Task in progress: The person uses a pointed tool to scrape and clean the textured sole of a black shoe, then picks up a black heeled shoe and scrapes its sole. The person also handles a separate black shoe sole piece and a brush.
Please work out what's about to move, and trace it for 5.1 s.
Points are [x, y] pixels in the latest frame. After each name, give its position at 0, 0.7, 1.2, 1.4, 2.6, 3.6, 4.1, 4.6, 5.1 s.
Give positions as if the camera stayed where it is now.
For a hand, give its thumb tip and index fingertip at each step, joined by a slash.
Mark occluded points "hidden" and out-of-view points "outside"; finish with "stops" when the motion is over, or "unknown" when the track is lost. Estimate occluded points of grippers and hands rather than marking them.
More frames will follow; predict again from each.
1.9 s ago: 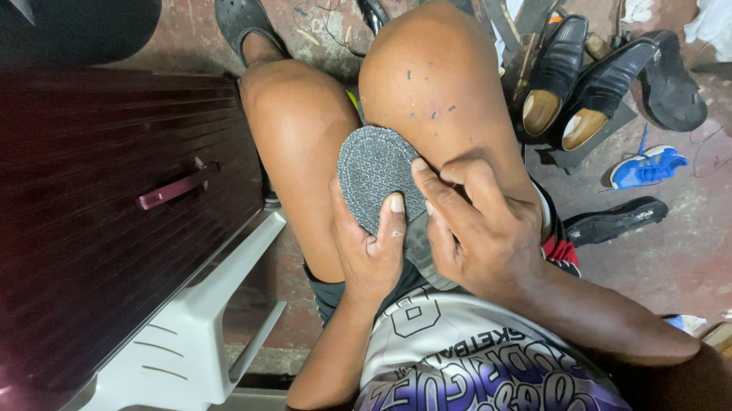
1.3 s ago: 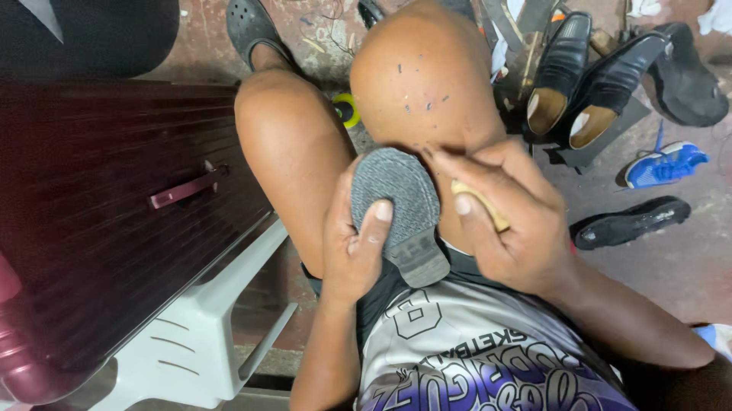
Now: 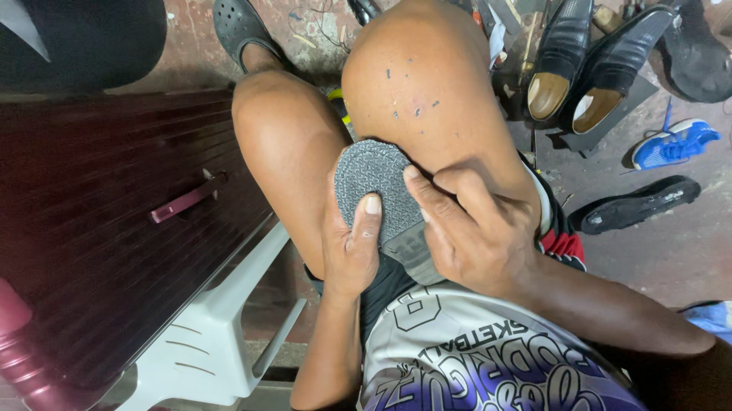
black strapped shoe with grooved textured sole: [389, 208] [386, 208] [385, 209] [386, 205] [391, 221] [391, 217] [397, 227] [399, 220] [401, 219]
left hand: [365, 197]/[351, 152] [366, 196]/[353, 152] [372, 196]/[352, 153] [375, 196]/[354, 154] [371, 207]/[359, 157] [378, 204]/[361, 153] [383, 214]/[369, 159] [389, 211]/[373, 157] [396, 210]/[378, 159]
right hand: [435, 207]/[414, 172] [440, 221]/[421, 180] [434, 212]/[406, 170] [433, 205]/[404, 165] [441, 215]/[416, 181] [428, 198]/[396, 169] [455, 215]/[431, 183] [448, 218]/[423, 183] [446, 210]/[412, 176]

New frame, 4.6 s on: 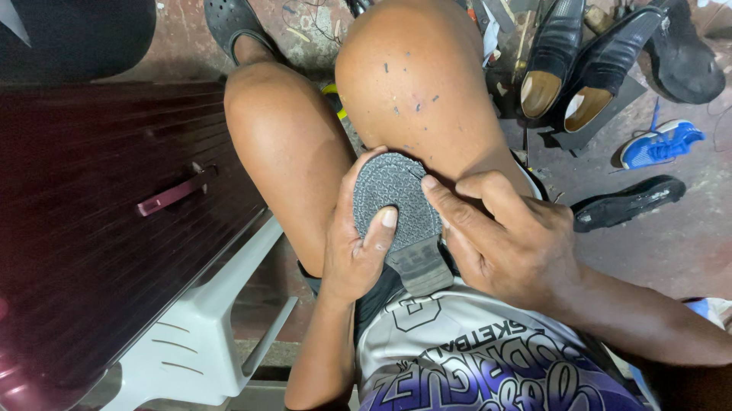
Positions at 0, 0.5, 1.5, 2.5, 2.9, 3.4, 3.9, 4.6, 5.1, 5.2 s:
black strapped shoe with grooved textured sole: [403, 220] [405, 219] [405, 227] [413, 230] [392, 238] [345, 246] [271, 223] [297, 163] [303, 178] [300, 176]
pointed tool with wooden handle: hidden hidden hidden hidden [478, 165] [416, 163] [346, 172] [362, 119] stops
left hand: [394, 211]/[378, 155] [400, 210]/[383, 157] [400, 219]/[392, 166] [417, 228]/[403, 167] [357, 221]/[366, 169] [245, 245]/[306, 163] [138, 234]/[188, 143] [243, 168]/[215, 146] [233, 179]/[225, 202] [230, 183]/[226, 199]
right hand: [454, 220]/[431, 184] [452, 211]/[420, 177] [472, 218]/[448, 189] [470, 192]/[432, 181] [466, 178]/[463, 154] [386, 191]/[399, 152] [315, 216]/[325, 158] [337, 153]/[347, 109] [343, 155]/[351, 111] [346, 155]/[353, 113]

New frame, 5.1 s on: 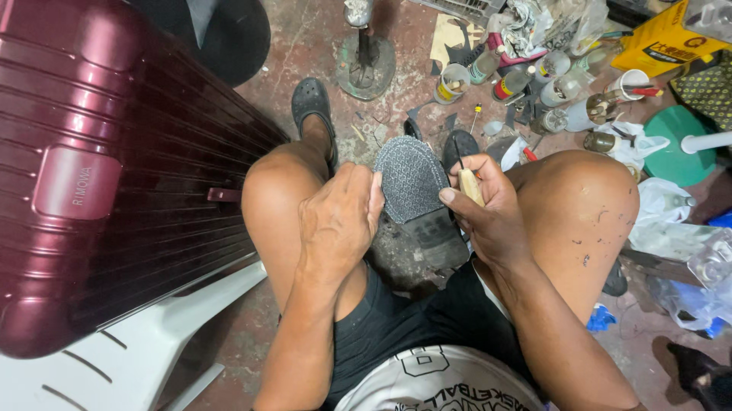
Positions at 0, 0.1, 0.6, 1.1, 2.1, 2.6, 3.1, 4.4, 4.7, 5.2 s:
black strapped shoe with grooved textured sole: [416, 196] [417, 194] [446, 203] [447, 215] [437, 204] [459, 206] [458, 233] [414, 212] [410, 217] [410, 217]
pointed tool with wooden handle: [467, 179] [467, 178] [493, 173] [496, 184] [483, 177] [499, 178] [646, 203] [510, 159] [499, 145] [500, 136]
left hand: [380, 175]/[364, 189] [379, 177]/[367, 187] [392, 181]/[388, 167] [401, 194]/[391, 188] [383, 180]/[385, 175] [417, 187]/[420, 173] [431, 204]/[409, 187] [401, 186]/[390, 182] [392, 175]/[399, 163] [385, 170]/[390, 172]
right hand: [441, 194]/[455, 169] [445, 194]/[458, 171] [476, 183]/[484, 168] [468, 198]/[485, 169] [468, 198]/[479, 168] [500, 167]/[482, 163] [664, 178]/[636, 168] [501, 162]/[500, 161] [489, 152]/[495, 146] [490, 150]/[495, 142]

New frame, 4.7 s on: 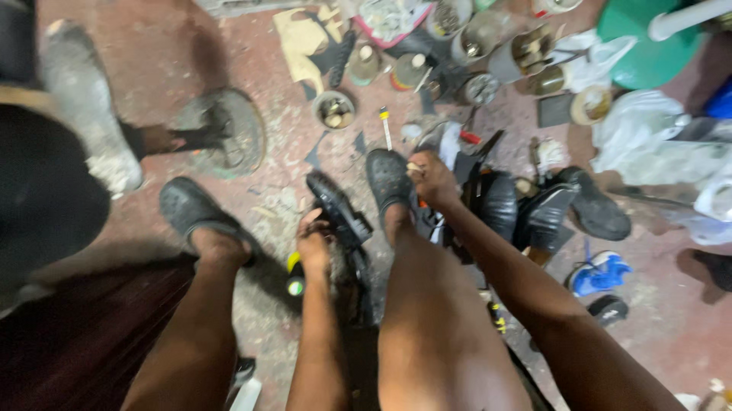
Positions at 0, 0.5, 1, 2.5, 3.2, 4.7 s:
pointed tool with wooden handle: [414, 167] [411, 151] [419, 156] [412, 176] stops
black heeled shoe with glossy worn sole: [339, 209] [339, 209] [339, 209] [320, 213] outside outside
black textured rubber sole piece: hidden hidden hidden hidden [496, 381] outside
left hand: [317, 227]/[318, 212] [307, 224]/[314, 224] [306, 223]/[312, 229] [304, 210]/[296, 192] outside/[303, 390] outside
right hand: [408, 168]/[412, 157] [409, 161]/[411, 150] [405, 182]/[409, 175] outside [537, 393]/[501, 346] outside

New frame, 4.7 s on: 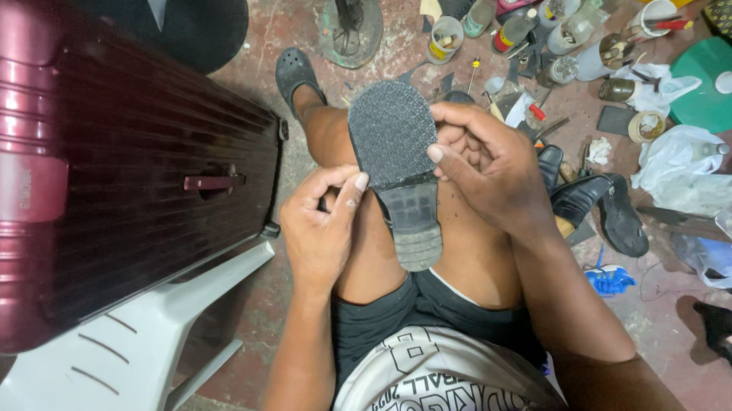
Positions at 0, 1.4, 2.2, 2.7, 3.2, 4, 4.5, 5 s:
black heeled shoe with glossy worn sole: [405, 194] [402, 192] [402, 194] [404, 195] [401, 189] [403, 202] [405, 199] [408, 211]
black textured rubber sole piece: [391, 134] [388, 133] [389, 133] [388, 134] [387, 130] [386, 143] [391, 145] [392, 191]
left hand: [360, 179]/[358, 173] [365, 181]/[361, 182] [365, 180]/[359, 181] [364, 179]/[359, 182] [363, 174]/[358, 179] [361, 187]/[351, 188] [361, 134]/[356, 123] [358, 180]/[352, 176]
right hand: [432, 151]/[434, 109] [424, 155]/[430, 115] [425, 153]/[432, 118] [419, 152]/[430, 119] [418, 151]/[432, 117] [427, 161]/[436, 149] [433, 164]/[441, 154] [435, 208]/[449, 199]

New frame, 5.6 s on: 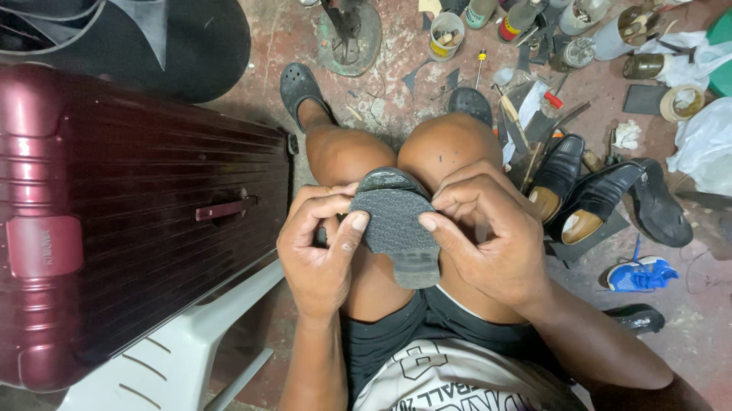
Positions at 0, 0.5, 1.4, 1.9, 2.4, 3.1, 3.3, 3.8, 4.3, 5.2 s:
black heeled shoe with glossy worn sole: [406, 240] [407, 245] [398, 235] [405, 242] [384, 231] [415, 184] [390, 197] [394, 267] [441, 273] [427, 271]
black textured rubber sole piece: [392, 220] [406, 225] [389, 190] [401, 216] [358, 194] [388, 128] [354, 162] [360, 237] [403, 268] [386, 275]
left hand: [365, 214]/[358, 206] [378, 223]/[362, 208] [360, 191]/[346, 179] [381, 196]/[372, 172] [312, 171]/[307, 147] [311, 184]/[316, 149] [314, 182]/[313, 139] [417, 221]/[385, 176] [398, 277]/[390, 241] [399, 268]/[388, 253]
right hand: [426, 218]/[438, 207] [432, 215]/[450, 193] [407, 161]/[413, 155] [393, 180]/[384, 164] [398, 286]/[423, 182] [439, 244]/[460, 174] [416, 248]/[435, 190] [430, 320]/[421, 255] [486, 301]/[480, 261] [475, 290]/[441, 248]

